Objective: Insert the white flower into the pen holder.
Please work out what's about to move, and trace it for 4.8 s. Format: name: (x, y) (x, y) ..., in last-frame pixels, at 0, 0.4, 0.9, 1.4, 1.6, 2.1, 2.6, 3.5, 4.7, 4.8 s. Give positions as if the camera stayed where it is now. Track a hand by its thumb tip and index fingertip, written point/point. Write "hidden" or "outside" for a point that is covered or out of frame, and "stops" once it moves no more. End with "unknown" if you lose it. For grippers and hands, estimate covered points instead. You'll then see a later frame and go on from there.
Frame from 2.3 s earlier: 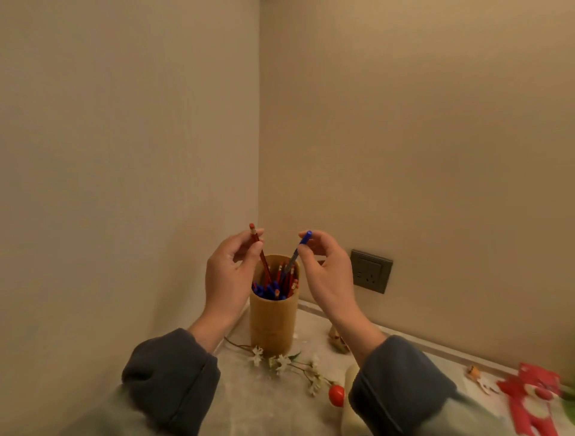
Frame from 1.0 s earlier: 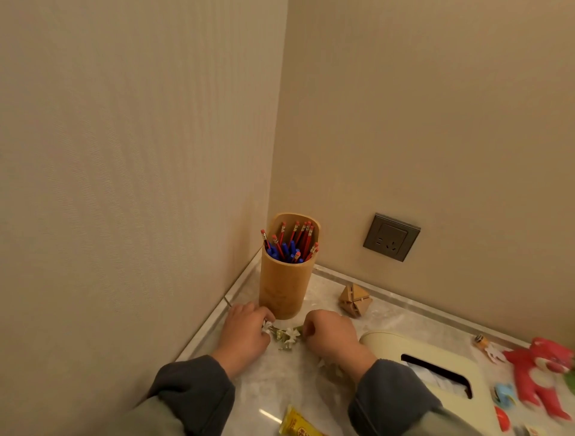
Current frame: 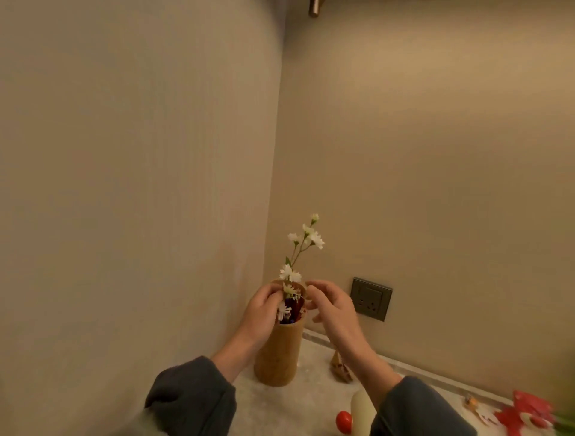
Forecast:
white flower sprig: (290, 271) (281, 206) (279, 222) (281, 254) (280, 262) (298, 281) stops
left hand: (280, 287)/(292, 287) (281, 226)/(287, 222) (281, 239)/(287, 236) (282, 271)/(286, 266) (282, 281)/(287, 270) (267, 280)/(254, 257) (360, 318)/(368, 306) outside outside outside
right hand: (309, 285)/(303, 281) (298, 227)/(296, 220) (290, 249)/(286, 243) (297, 274)/(294, 267) (296, 276)/(294, 269) (306, 291)/(313, 277) (398, 338)/(401, 318) outside outside outside

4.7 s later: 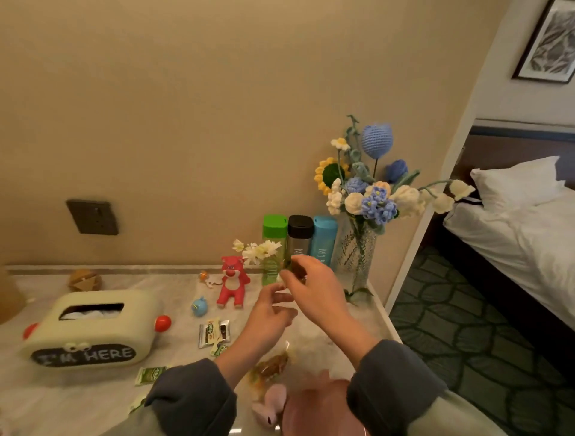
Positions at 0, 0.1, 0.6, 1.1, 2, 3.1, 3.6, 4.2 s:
white flower sprig: (281, 265) (264, 251) (90, 231) outside outside outside stops
bamboo pen holder: (7, 295) (7, 295) (7, 295) (7, 295) (7, 295) outside outside outside
left hand: (292, 309)/(287, 286) (281, 301)/(277, 277) (124, 275)/(120, 265) outside outside outside outside outside
right hand: (282, 270)/(283, 262) (256, 250)/(256, 249) (76, 212)/(65, 220) outside outside outside outside outside

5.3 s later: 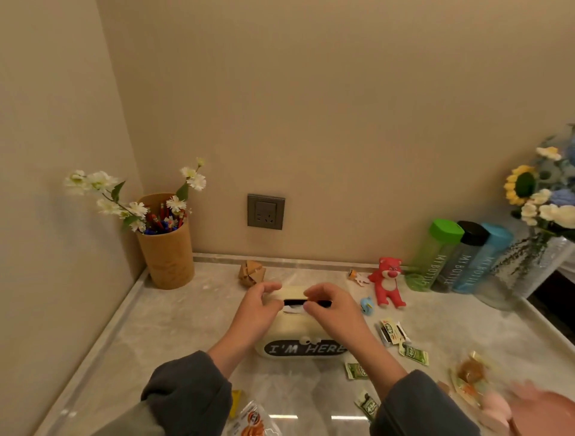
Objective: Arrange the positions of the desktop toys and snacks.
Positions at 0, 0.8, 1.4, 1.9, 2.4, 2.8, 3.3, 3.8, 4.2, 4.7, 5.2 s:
cream "I'M HERE" tissue box: (304, 325) (308, 272) (302, 262) (281, 265) (246, 265) (240, 262) stops
faceted wooden puzzle: (252, 273) (254, 272) (255, 271) (234, 285) (210, 297) (214, 293) (224, 295) (266, 332) (353, 326) (411, 307) (412, 277)
left hand: (281, 297)/(281, 281) (272, 255)/(269, 241) (261, 277)/(254, 258) (246, 285)/(235, 278) (218, 296)/(214, 286) (221, 288)/(217, 277) (237, 284)/(223, 278) (270, 301)/(267, 316) (342, 298)/(337, 310) (398, 287)/(408, 299) (394, 278)/(379, 251)
right hand: (304, 305)/(302, 295) (313, 283)/(308, 258) (305, 276)/(303, 255) (284, 278)/(283, 254) (248, 277)/(243, 254) (241, 274)/(236, 252) (246, 267)/(242, 245) (272, 347)/(271, 301) (337, 343)/(345, 300) (400, 322)/(401, 303) (399, 280)/(400, 273)

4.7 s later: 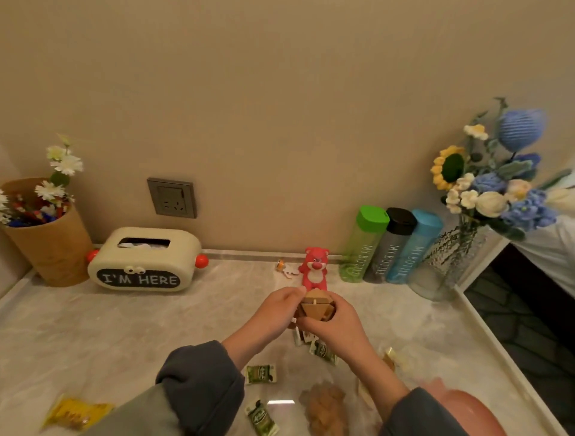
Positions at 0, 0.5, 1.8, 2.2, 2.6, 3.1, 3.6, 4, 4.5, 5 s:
faceted wooden puzzle: (317, 306) (339, 266) (254, 242) (243, 241) (262, 239) (325, 280) (324, 289) (323, 297) (322, 306) (322, 306)
pink bear toy: (314, 270) (315, 272) (232, 268) (224, 265) (225, 258) stops
small blue figurine: (286, 299) (286, 299) (286, 299) (286, 299) (286, 299) (288, 297) (271, 274) (273, 266) (271, 277) (259, 272)
small orange figurine: (286, 268) (286, 268) (286, 268) (286, 268) (286, 268) (286, 268) (286, 268) (286, 268) (280, 273) (273, 266)
left hand: (304, 284)/(315, 297) (319, 271)/(308, 241) (238, 260)/(238, 238) (228, 258)/(231, 235) (239, 251)/(236, 217) (297, 305)/(300, 284) (280, 272)/(278, 281) (277, 269)/(280, 252) (285, 281)/(284, 268) (278, 273)/(274, 255)
right hand: (299, 324)/(303, 303) (320, 274)/(323, 266) (240, 244)/(242, 244) (230, 243)/(230, 243) (247, 243)/(250, 241) (313, 294)/(324, 278) (306, 285)/(312, 261) (289, 276)/(291, 262) (284, 272)/(285, 269) (280, 259)/(277, 263)

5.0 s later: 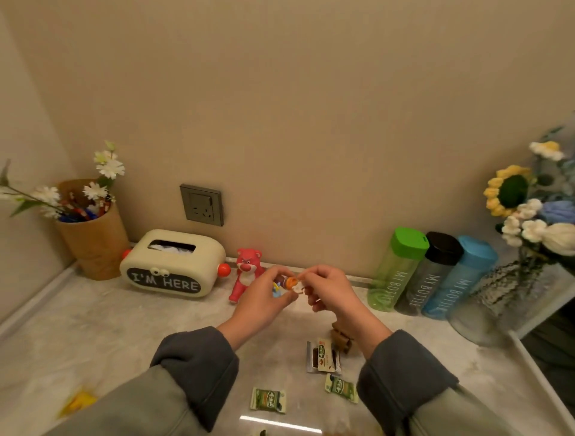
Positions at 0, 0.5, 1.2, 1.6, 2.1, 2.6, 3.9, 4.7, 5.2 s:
small blue figurine: (278, 289) (242, 300) (116, 289) (96, 277) (119, 246) (140, 224) (159, 229) stops
small orange figurine: (293, 284) (275, 271) (170, 256) (142, 249) (144, 235) (176, 224) (193, 231) stops
left hand: (298, 292)/(296, 273) (270, 283)/(276, 283) (158, 267)/(169, 277) (132, 260)/(149, 266) (138, 251)/(132, 231) (155, 231)/(153, 216) (161, 238)/(157, 215) (154, 240)/(140, 215) (130, 285)/(133, 259)
right hand: (301, 277)/(297, 281) (282, 281)/(271, 283) (168, 264)/(168, 264) (134, 255)/(136, 255) (144, 237)/(142, 237) (180, 225)/(175, 223) (197, 234)/(197, 228) (192, 243)/(212, 230) (169, 284)/(186, 268)

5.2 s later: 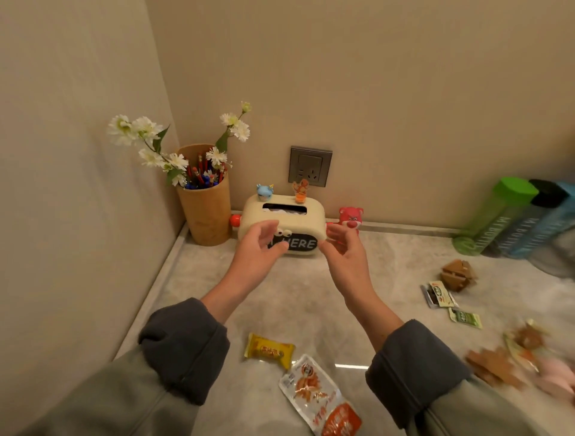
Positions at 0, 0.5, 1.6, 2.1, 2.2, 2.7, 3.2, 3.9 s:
yellow snack packet: (270, 350) (270, 350) (429, 400) outside outside outside outside outside
white and orange snack pouch: (320, 398) (320, 398) outside outside outside outside outside hidden
left hand: (286, 242)/(277, 219) (290, 350)/(297, 317) (444, 396)/(457, 398) outside outside outside outside (514, 368)/(503, 329)
right hand: (321, 239)/(327, 225) (316, 354)/(320, 322) (502, 424)/(506, 414) outside outside outside outside (514, 334)/(489, 312)

